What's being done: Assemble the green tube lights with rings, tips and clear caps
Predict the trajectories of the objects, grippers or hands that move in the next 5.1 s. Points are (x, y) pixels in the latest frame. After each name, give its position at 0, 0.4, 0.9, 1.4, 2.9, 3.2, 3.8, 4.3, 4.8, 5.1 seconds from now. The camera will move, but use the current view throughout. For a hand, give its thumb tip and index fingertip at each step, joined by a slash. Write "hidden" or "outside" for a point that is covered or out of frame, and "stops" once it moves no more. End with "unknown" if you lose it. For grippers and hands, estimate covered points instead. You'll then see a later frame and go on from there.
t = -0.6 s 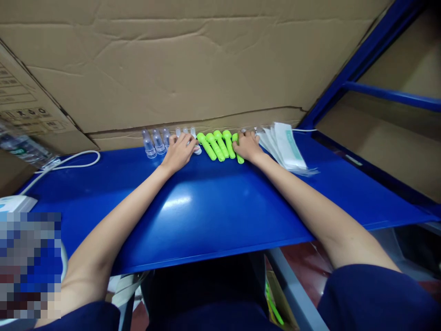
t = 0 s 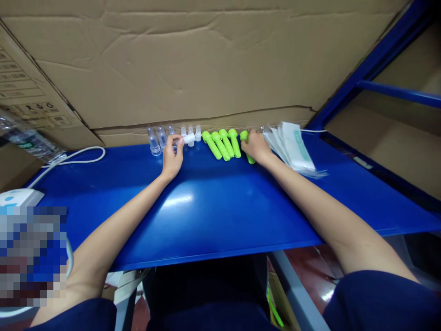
green tube light handle: (248, 148) (232, 134) (206, 153) (207, 154) (208, 153) (208, 153) (210, 154) stops
small white light insert: (187, 140) (185, 141) (191, 145) (192, 146) (192, 147) (193, 147) (194, 148) stops
left hand: (183, 139)/(182, 139) (176, 137)/(178, 138) (185, 140)/(187, 139) (186, 140)/(188, 140) (198, 149)/(197, 145) (196, 148)/(197, 145) (201, 153)/(197, 146) stops
right hand: (244, 141)/(249, 133) (231, 136)/(231, 124) (207, 156)/(201, 147) (207, 156)/(201, 147) (207, 157)/(202, 146) (207, 157)/(202, 147) (207, 158)/(203, 146) (206, 159)/(199, 145) stops

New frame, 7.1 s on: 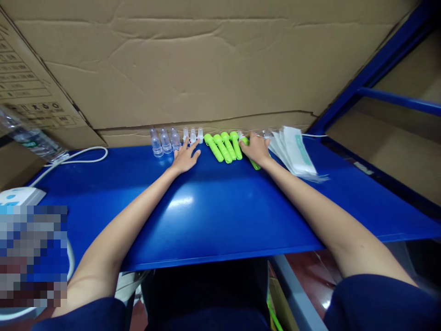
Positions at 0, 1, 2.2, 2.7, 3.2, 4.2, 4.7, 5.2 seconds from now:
right hand: (242, 141)/(246, 138) (245, 138)/(245, 137) (250, 138)/(245, 138) (248, 139)/(244, 138) (248, 139)/(244, 138) (247, 139)/(244, 138) (247, 138)/(244, 138) (244, 134)/(243, 137)

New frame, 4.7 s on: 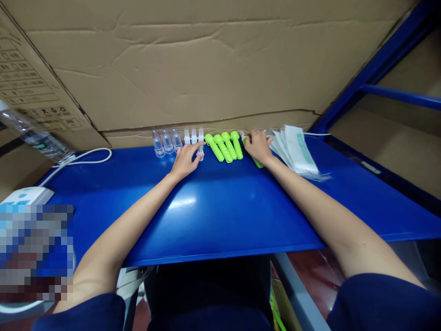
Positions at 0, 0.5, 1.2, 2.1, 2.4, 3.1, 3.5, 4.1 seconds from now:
green tube light handle: (254, 154) hidden hidden (252, 143) stops
green tube light handle: (237, 145) (237, 145) (237, 148) (238, 151) stops
right hand: (247, 137)/(245, 138) (244, 134)/(243, 137) (234, 143)/(237, 150) (235, 146)/(236, 135) (236, 145)/(236, 138) (235, 147)/(239, 139) (235, 148)/(239, 139) (233, 146)/(236, 135)

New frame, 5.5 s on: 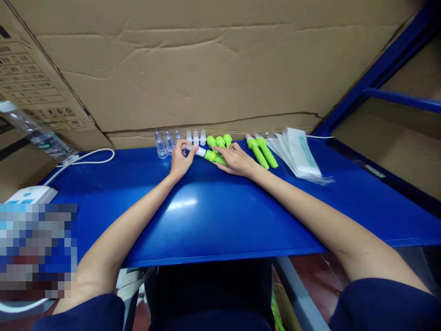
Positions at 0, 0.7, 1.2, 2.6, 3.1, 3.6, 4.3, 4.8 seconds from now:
green tube light handle: (216, 159) (217, 161) (216, 163) (245, 155) (248, 155) (247, 152) (246, 146) (246, 146)
small white light insert: (199, 151) (202, 157) (199, 155) (236, 138) (240, 138) stops
left hand: (197, 144)/(190, 146) (203, 150)/(200, 151) (200, 150)/(202, 148) (196, 146)/(201, 155) stops
right hand: (216, 162)/(210, 148) (215, 165)/(209, 153) (216, 165)/(204, 156) (238, 148)/(243, 140) (238, 145)/(237, 147) (233, 146)/(234, 145) (228, 153)/(230, 146) (229, 154)/(231, 147)

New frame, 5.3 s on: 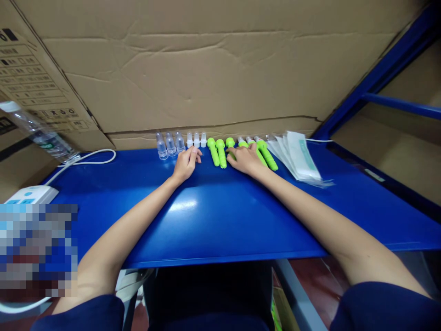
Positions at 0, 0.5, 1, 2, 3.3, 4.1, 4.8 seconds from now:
green tube light handle: (232, 152) (233, 148) (232, 151) (232, 150) (232, 151) (232, 149) (228, 138)
left hand: (198, 148)/(202, 157) (198, 148)/(202, 157) (200, 150)/(202, 156) (200, 150)/(201, 156) (200, 150)/(202, 156) (200, 150)/(201, 156) (193, 144)/(194, 146)
right hand: (229, 155)/(227, 152) (231, 152)/(227, 149) (229, 155)/(227, 152) (229, 155)/(227, 152) (229, 154)/(227, 151) (230, 154)/(227, 150) (228, 149)/(223, 142)

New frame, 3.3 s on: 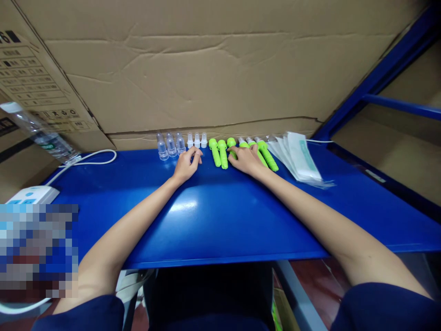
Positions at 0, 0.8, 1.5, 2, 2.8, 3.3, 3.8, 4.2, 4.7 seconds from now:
green tube light handle: (233, 152) (233, 150) (228, 139) (226, 141) (225, 141) (214, 148) (210, 152) stops
small white light insert: (190, 141) (190, 141) (190, 141) (196, 140) (205, 140) (186, 141) (190, 146) stops
left hand: (201, 151)/(202, 157) (200, 151)/(202, 157) (193, 144)/(194, 146) (202, 143)/(208, 130) (203, 138)/(202, 137) (179, 136)/(182, 137) (187, 142)/(186, 143) stops
right hand: (230, 155)/(227, 151) (230, 154)/(227, 151) (229, 149)/(224, 142) (229, 152)/(222, 146) (228, 153)/(220, 146) (227, 155)/(214, 152) (227, 155)/(213, 149) (224, 155)/(216, 145) (224, 156)/(216, 146)

